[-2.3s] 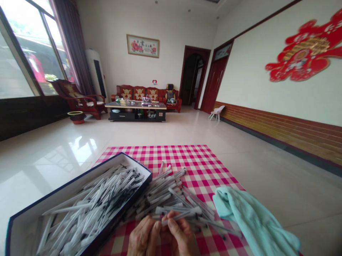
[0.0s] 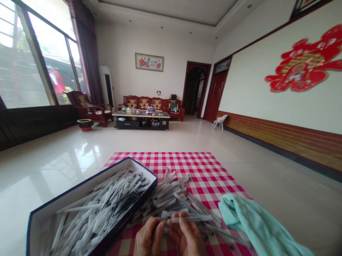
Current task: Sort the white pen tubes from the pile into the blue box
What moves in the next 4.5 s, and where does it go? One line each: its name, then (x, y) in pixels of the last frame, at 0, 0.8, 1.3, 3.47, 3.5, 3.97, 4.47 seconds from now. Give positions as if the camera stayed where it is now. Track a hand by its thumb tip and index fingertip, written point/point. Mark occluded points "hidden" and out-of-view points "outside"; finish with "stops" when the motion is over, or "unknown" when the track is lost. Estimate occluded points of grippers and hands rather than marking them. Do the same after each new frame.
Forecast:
white pen tube: (189, 218) (188, 220) (187, 220) (184, 219) (184, 219) (183, 217) (182, 217)
left hand: (163, 224)/(165, 229) (152, 215)/(154, 207) (165, 227)/(169, 231) (170, 237)/(174, 226) (170, 237)/(174, 225) (172, 238)/(176, 231) (173, 230)/(175, 253)
right hand: (181, 219)/(181, 214) (177, 222)/(178, 217) (177, 224)/(176, 219) (178, 221)/(169, 221) (178, 221)/(170, 221) (180, 219)/(171, 227) (180, 218)/(172, 216)

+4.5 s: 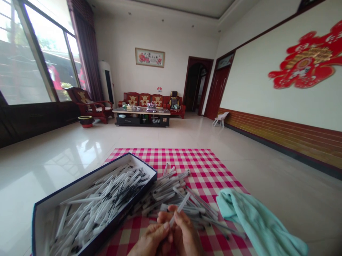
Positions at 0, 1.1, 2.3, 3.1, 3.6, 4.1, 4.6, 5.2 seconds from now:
white pen tube: (180, 209) (180, 208) (200, 198) (176, 210) (103, 184) hidden hidden hidden
left hand: (171, 221)/(172, 242) (173, 226)/(170, 246) (170, 227)/(172, 248) (171, 223)/(171, 238) (100, 191)/(100, 185) (155, 214)/(161, 214) (160, 223)/(165, 223) (160, 224)/(164, 211)
right hand: (177, 210)/(170, 208) (175, 211)/(169, 216) (192, 201)/(188, 199) (171, 218)/(165, 211) (167, 223)/(158, 217) (167, 222)/(162, 227) (216, 221)/(207, 215) (185, 222)/(174, 219)

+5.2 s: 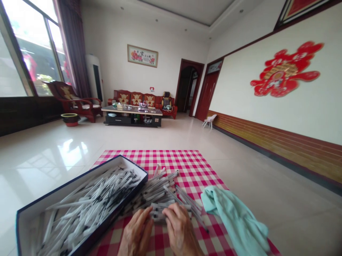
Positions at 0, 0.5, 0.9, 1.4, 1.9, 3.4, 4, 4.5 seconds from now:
white pen tube: (171, 208) (167, 202) (168, 207) (167, 209) (167, 209) (168, 208) stops
left hand: (150, 221)/(154, 210) (149, 217)/(154, 215) (149, 219)/(152, 215) (146, 215)/(145, 229) (146, 216)/(145, 228) (146, 217)/(148, 223) (146, 216)/(149, 221) (140, 211)/(143, 207)
right hand: (172, 218)/(162, 216) (159, 218)/(157, 209) (162, 209)/(158, 208) (160, 210)/(156, 210) (160, 210)/(156, 210) (160, 211)/(156, 210) (160, 210)/(157, 209) (162, 208)/(160, 206)

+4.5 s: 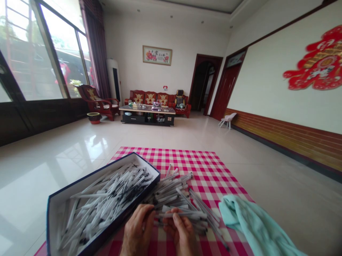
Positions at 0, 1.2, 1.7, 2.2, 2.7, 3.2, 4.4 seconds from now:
white pen tube: (184, 214) (183, 214) (187, 214) (177, 216) (156, 220) (181, 220) (181, 217)
thin pen refill: hidden (161, 218) (118, 197) hidden hidden hidden hidden
left hand: (152, 213)/(155, 209) (161, 220)/(162, 227) (127, 197)/(128, 200) (109, 188)/(108, 182) (154, 208)/(155, 196) (162, 214)/(162, 221) (164, 218)/(162, 238)
right hand: (175, 213)/(173, 210) (176, 215)/(174, 213) (178, 213)/(176, 209) (170, 219)/(165, 221) (160, 236)/(157, 233) (173, 216)/(169, 214) (171, 217)/(169, 221)

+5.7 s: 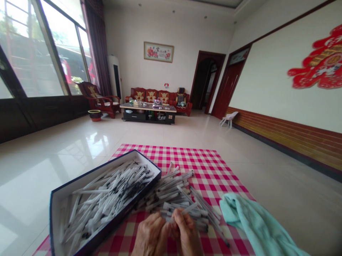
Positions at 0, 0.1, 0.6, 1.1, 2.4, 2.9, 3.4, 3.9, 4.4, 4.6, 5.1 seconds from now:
white pen tube: (183, 212) (183, 212) (186, 212) (177, 206) hidden hidden hidden hidden hidden hidden hidden
white pen tube: hidden hidden hidden hidden hidden (159, 213) (185, 206) (188, 210) stops
left hand: (169, 224)/(166, 241) (169, 218)/(164, 240) (168, 210)/(169, 225) (162, 214)/(164, 218) (154, 225)/(158, 229) (158, 208)/(158, 207) (166, 219)/(168, 220) (164, 219)/(166, 224) (165, 217)/(165, 229) (165, 220)/(166, 228) (166, 218)/(166, 226)
right hand: (176, 210)/(176, 223) (177, 210)/(176, 223) (183, 207)/(179, 220) (176, 213)/(168, 209) (179, 213)/(174, 212) (164, 225)/(160, 216) (179, 210)/(176, 206) (175, 213)/(172, 214) stops

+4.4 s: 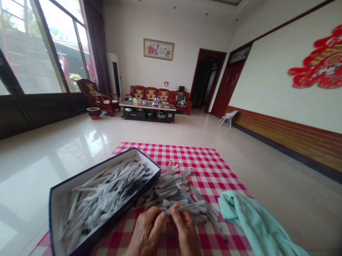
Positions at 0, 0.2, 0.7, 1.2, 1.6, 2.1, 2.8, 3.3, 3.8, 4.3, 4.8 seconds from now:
thin pen refill: hidden hidden hidden hidden hidden hidden hidden hidden hidden (161, 212) (116, 187)
left hand: (164, 213)/(164, 226) (165, 216)/(165, 225) (165, 215)/(166, 223) (164, 216)/(164, 223) (164, 214)/(164, 222) (163, 213)/(163, 222) (154, 204)/(155, 205) (114, 185)/(115, 175) (164, 214)/(167, 217) (156, 212)/(157, 221) (121, 188)/(120, 191)

